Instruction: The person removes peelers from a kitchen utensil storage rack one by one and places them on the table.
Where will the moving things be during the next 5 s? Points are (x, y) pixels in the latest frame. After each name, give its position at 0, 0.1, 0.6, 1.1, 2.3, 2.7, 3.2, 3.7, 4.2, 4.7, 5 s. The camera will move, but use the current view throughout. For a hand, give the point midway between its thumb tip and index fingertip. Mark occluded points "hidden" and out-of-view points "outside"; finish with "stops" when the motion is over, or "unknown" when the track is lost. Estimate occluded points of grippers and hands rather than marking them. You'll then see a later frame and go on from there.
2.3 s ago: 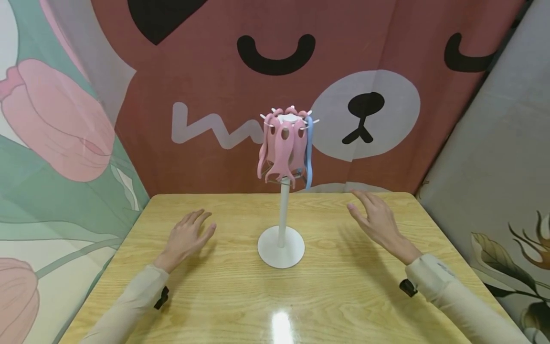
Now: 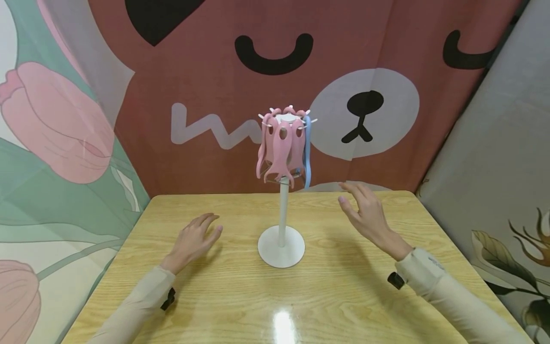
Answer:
left hand: (222, 222) (222, 222) (226, 222) (227, 222) (236, 221) (240, 218) (244, 215) (248, 214) (255, 212) (266, 215) (271, 216)
right hand: (343, 191) (342, 191) (344, 189) (342, 185) (336, 173) (334, 169) (334, 164) (329, 158) (324, 150) (318, 148) (316, 148)

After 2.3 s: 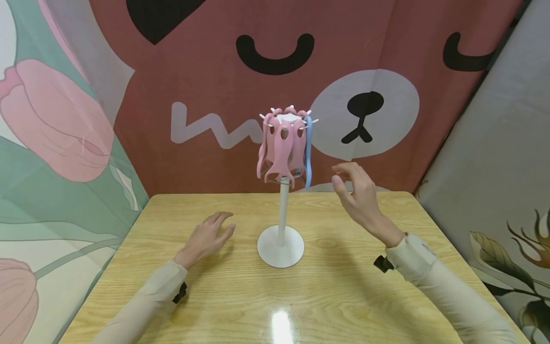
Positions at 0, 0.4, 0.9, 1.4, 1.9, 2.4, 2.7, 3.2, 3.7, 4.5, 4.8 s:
left hand: (235, 220) (239, 218) (243, 215) (247, 214) (255, 212) (266, 215) (271, 216) (279, 216) (283, 218) (287, 222) (287, 223)
right hand: (336, 173) (335, 169) (334, 164) (330, 159) (325, 150) (319, 148) (316, 148) (313, 145) stops

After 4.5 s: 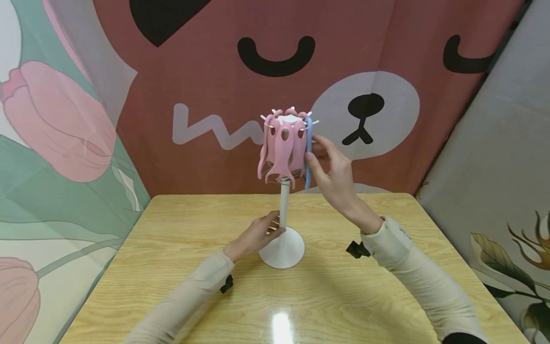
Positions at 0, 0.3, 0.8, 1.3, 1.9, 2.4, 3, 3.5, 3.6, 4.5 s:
blue peeler: (308, 153) (309, 152) (311, 151) (313, 152) (313, 152) (317, 152) (319, 156) (318, 162) (318, 163) (319, 172)
right hand: (311, 146) (311, 144) (313, 143) (315, 143) (316, 143) (321, 142) (322, 148) (321, 154) (320, 155) (322, 166)

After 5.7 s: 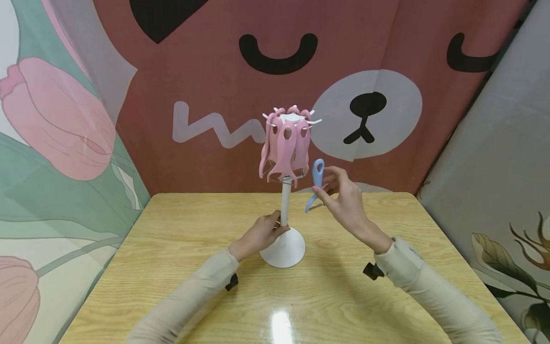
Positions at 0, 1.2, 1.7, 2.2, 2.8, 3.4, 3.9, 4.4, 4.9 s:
blue peeler: (317, 185) (320, 199) (320, 202) (319, 209) (319, 218) (319, 226) (317, 232) (316, 237) (315, 239)
right hand: (321, 180) (323, 192) (322, 194) (321, 200) (321, 210) (320, 218) (319, 223) (318, 226) (318, 229)

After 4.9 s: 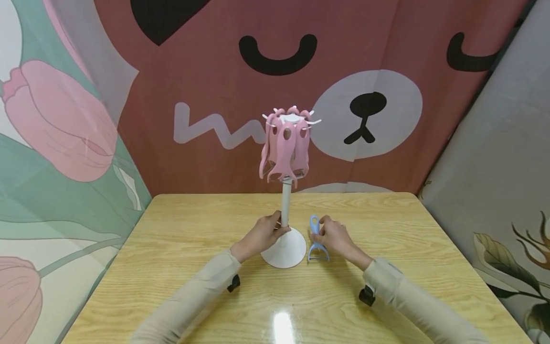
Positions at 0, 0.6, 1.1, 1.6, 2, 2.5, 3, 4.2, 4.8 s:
right hand: (319, 229) (317, 233) (316, 235) (317, 238) (317, 242) (316, 242) (316, 241) (316, 234) (316, 225)

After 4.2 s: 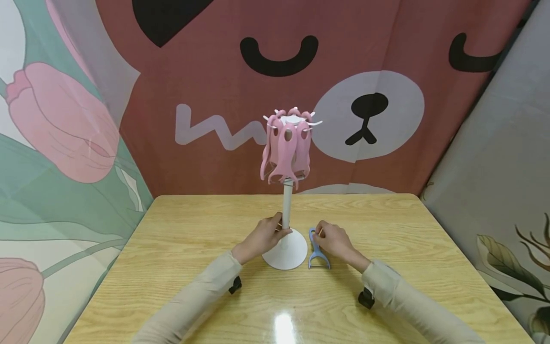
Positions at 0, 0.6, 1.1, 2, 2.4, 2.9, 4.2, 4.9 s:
right hand: (317, 236) (317, 227) (319, 220) (323, 205) (323, 197) (321, 191) (323, 173) (316, 166)

